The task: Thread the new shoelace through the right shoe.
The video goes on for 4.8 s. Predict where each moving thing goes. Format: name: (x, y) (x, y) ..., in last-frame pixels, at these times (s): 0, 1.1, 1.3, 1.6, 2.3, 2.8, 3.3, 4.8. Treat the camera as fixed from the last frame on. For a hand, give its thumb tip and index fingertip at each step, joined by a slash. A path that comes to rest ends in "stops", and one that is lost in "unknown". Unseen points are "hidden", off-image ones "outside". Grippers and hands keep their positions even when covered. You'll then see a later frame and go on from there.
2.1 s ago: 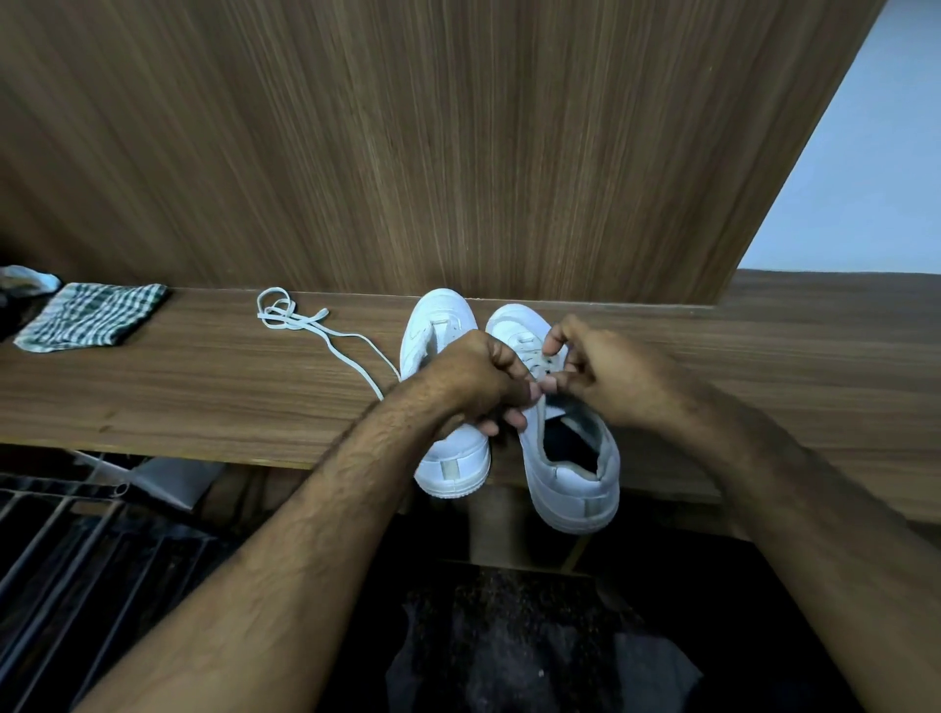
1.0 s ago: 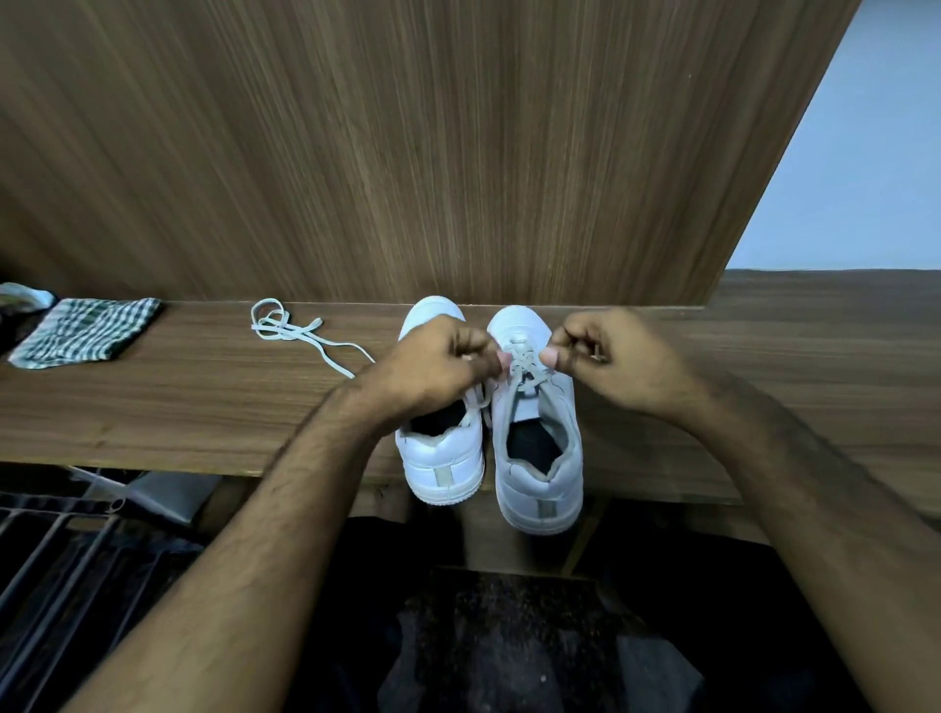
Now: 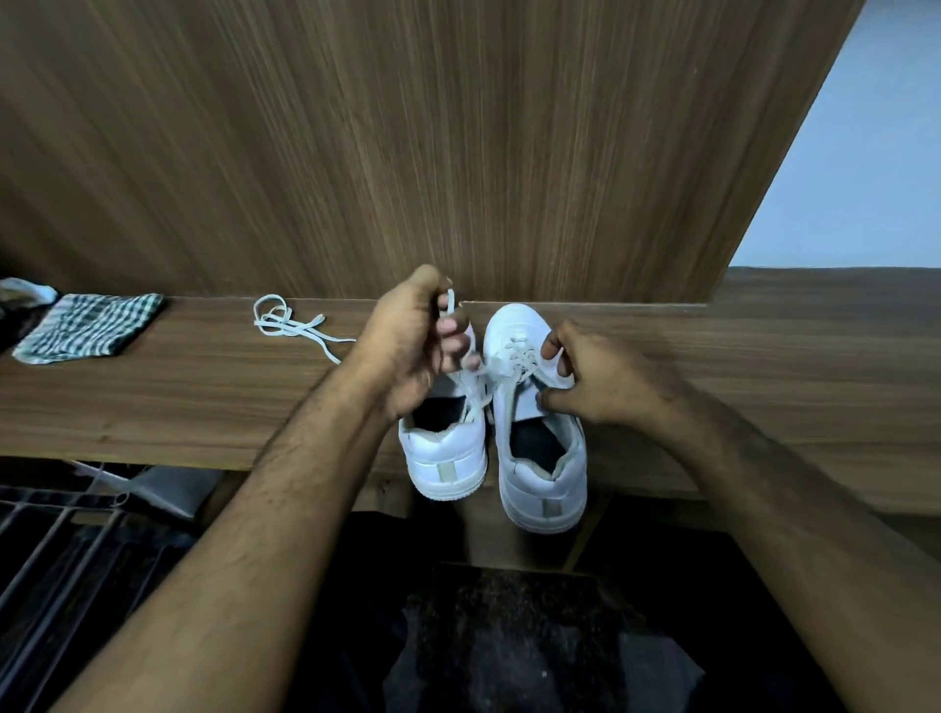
white shoelace: (494, 370) (493, 342) (499, 342) (493, 343) (487, 341) (492, 357) (492, 361) (531, 364)
left hand: (453, 294)/(443, 303) (457, 231)/(535, 253) (474, 221)/(551, 251) (472, 231)/(535, 231) (413, 220)/(463, 251) (488, 291)/(468, 340) (461, 289)/(404, 310) (533, 374)/(522, 387)
right hand: (538, 398)/(545, 354) (546, 277)/(524, 317) (510, 297)/(500, 308) (514, 294)/(501, 305) (576, 256)/(569, 300) (559, 294)/(550, 309) (547, 327)/(558, 335) (558, 383)/(553, 399)

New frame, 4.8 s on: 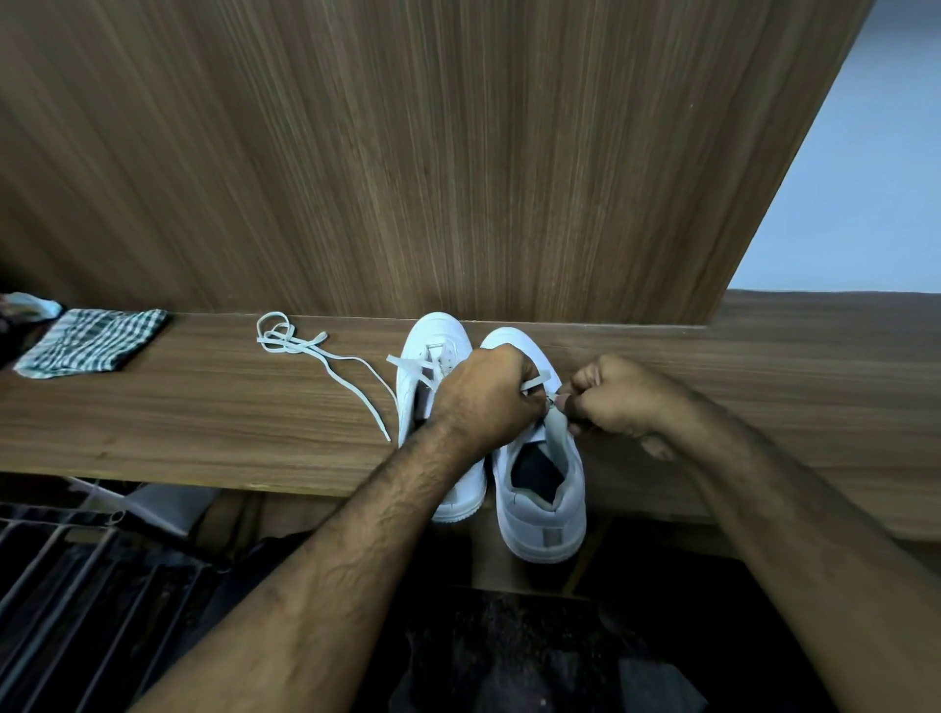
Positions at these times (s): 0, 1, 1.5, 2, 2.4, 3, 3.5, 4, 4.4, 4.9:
white shoelace: (532, 385) (502, 402) (511, 409) (527, 400) (572, 392) (553, 368) (513, 351) (507, 348) (511, 344) (535, 308)
left hand: (534, 395)/(524, 408) (499, 309)/(502, 331) (519, 348)/(504, 368) (501, 392)/(507, 409) (483, 417)/(488, 427) (461, 274)/(546, 370) (415, 242)/(538, 290) (390, 231)/(515, 280) (420, 237)/(547, 294) (331, 255)/(466, 271)
right hand: (560, 404)/(554, 420) (554, 396)/(568, 424) (541, 403)/(567, 414) (549, 378)/(566, 388) (574, 364)/(577, 393) (560, 304)/(550, 329) (545, 321)/(542, 383) (508, 383)/(503, 358) (506, 335)/(494, 345) (554, 299)/(548, 330)

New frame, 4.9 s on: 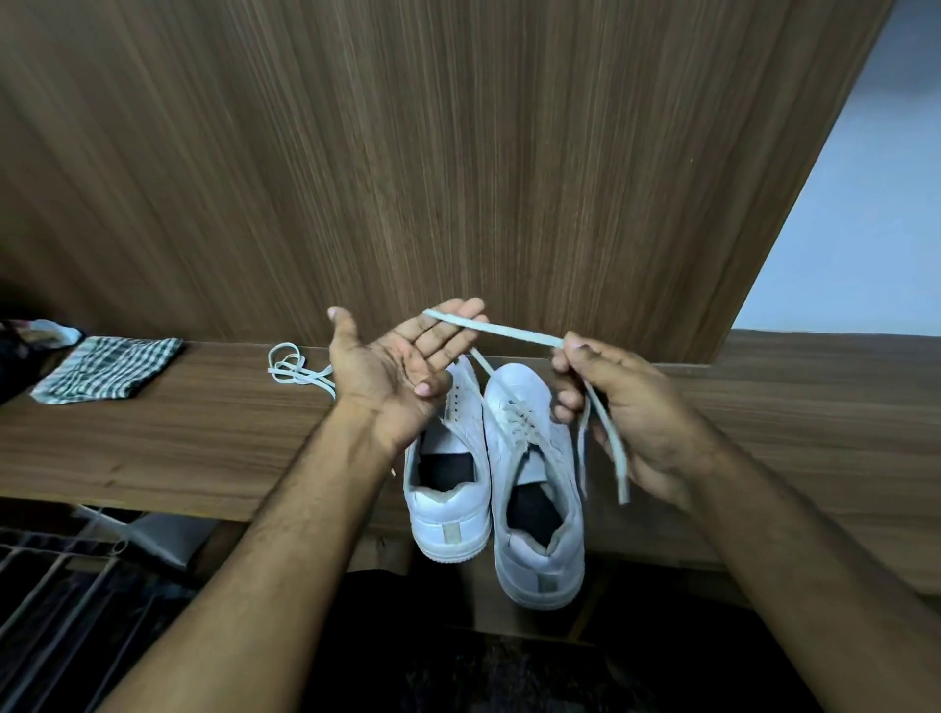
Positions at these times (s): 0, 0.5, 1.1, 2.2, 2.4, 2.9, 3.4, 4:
white shoelace: (541, 350) (510, 375) (521, 396) (555, 337) (539, 348) (517, 375) (545, 373) (560, 368)
left hand: (346, 295)/(475, 312) (479, 320)/(496, 302) (494, 330)/(513, 314) (395, 279)/(502, 320) (397, 273)/(516, 334) (393, 273)/(508, 341) (442, 279)/(548, 323) (527, 310)/(605, 371)
right hand: (560, 343)/(554, 373) (522, 380)/(498, 416) (544, 412)/(540, 425) (601, 311)/(571, 347) (574, 339)/(570, 371) (514, 395)/(515, 430) (511, 423)/(515, 368) (566, 357)/(612, 383)

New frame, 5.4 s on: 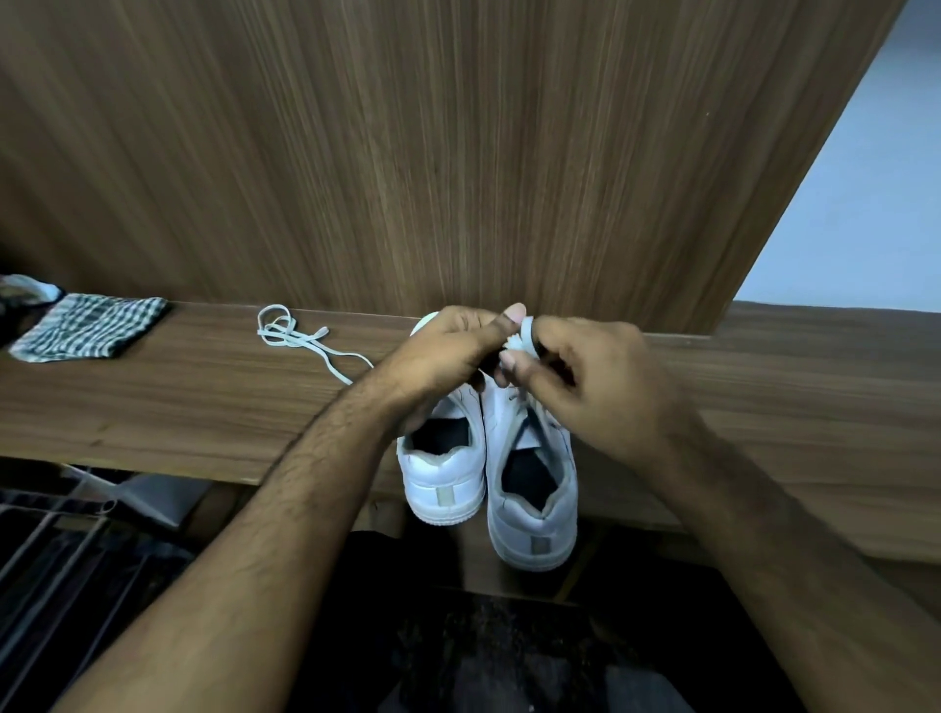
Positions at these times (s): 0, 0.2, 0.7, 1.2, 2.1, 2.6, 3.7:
white shoelace: (522, 353) (539, 353) (529, 357) (521, 422) (513, 438) (527, 435) (527, 413)
left hand: (523, 307)/(518, 369) (523, 288)/(538, 344) (519, 308)/(541, 359) (520, 406)/(519, 402) (490, 427)/(492, 435) (529, 438)/(504, 425) (502, 397)/(511, 394)
right hand: (511, 348)/(543, 371) (542, 313)/(531, 321) (527, 343)/(533, 329) (526, 474)/(536, 479) (531, 468)/(518, 463) (548, 388)/(557, 380) (518, 426)/(529, 364)

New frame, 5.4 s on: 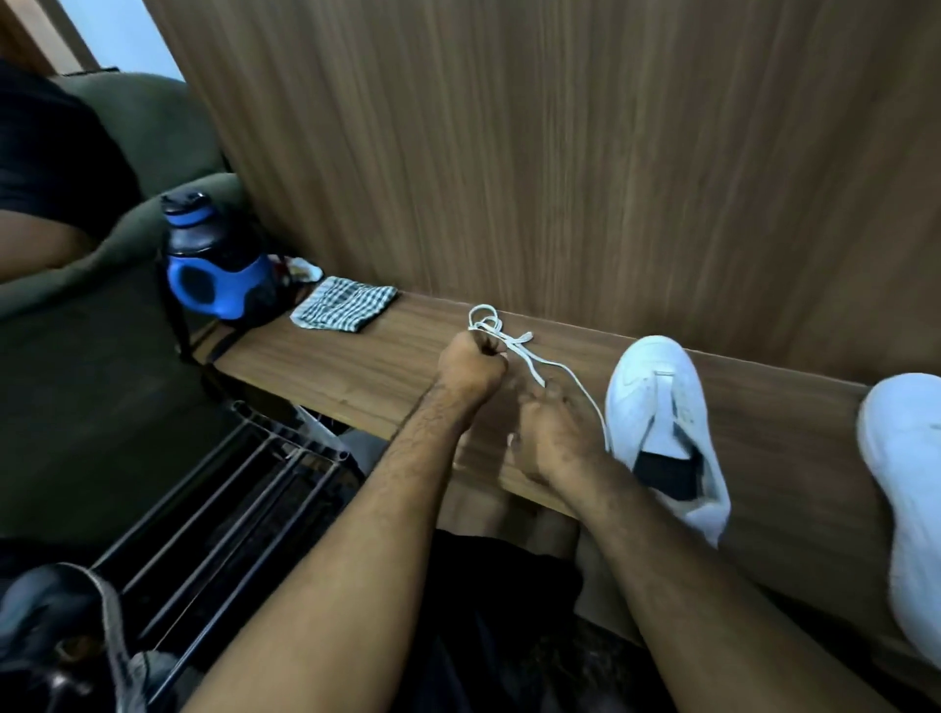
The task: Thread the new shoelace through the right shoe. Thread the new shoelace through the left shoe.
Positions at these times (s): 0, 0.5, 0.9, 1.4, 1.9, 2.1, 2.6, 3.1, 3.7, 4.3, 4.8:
white sneaker: (665, 438) (665, 438) (665, 438) (665, 438) (665, 438) (760, 520) (771, 532) stops
white shoelace: (507, 340) (501, 346) (533, 348) (589, 352) (634, 404) (673, 433) (682, 371) (740, 383) (753, 386) (670, 417) (736, 436)
left hand: (503, 360)/(504, 362) (524, 402)/(528, 385) unknown

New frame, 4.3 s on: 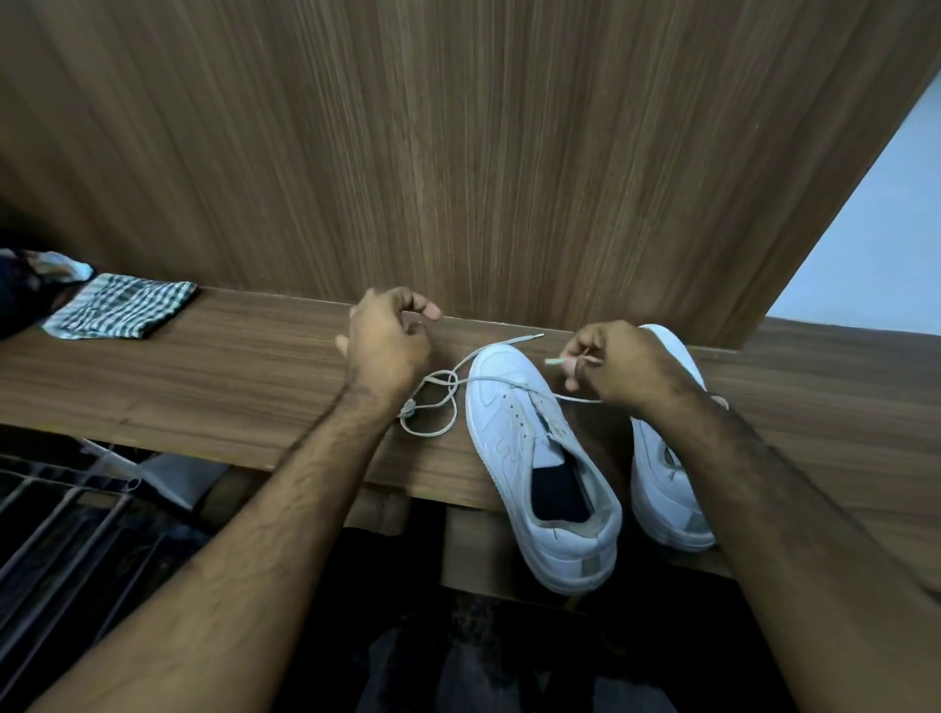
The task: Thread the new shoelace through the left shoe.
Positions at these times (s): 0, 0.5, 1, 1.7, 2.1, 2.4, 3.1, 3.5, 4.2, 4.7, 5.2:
white shoelace: (453, 382) (508, 390) (492, 452) (498, 419) (488, 435) (443, 427) (480, 402) (496, 402) (450, 386) (468, 400) (534, 354)
left hand: (412, 330)/(435, 321) (533, 395)/(520, 396) (507, 453)/(488, 445) (508, 394)/(518, 396) (539, 398)/(532, 401) (540, 401)/(524, 402) (462, 327)/(468, 320) (527, 394)/(507, 426) (438, 314)/(442, 326) (449, 315)/(457, 325) (519, 340)/(516, 372)
right hand: (568, 360)/(563, 366) (576, 381)/(578, 395) (559, 372)/(558, 384) (534, 388)/(557, 393) (541, 384)/(541, 393) (540, 394)/(547, 413) (555, 407)/(552, 393) (563, 401)/(544, 375) (546, 413)/(500, 386) (528, 399)/(563, 399) (617, 261)/(626, 256)

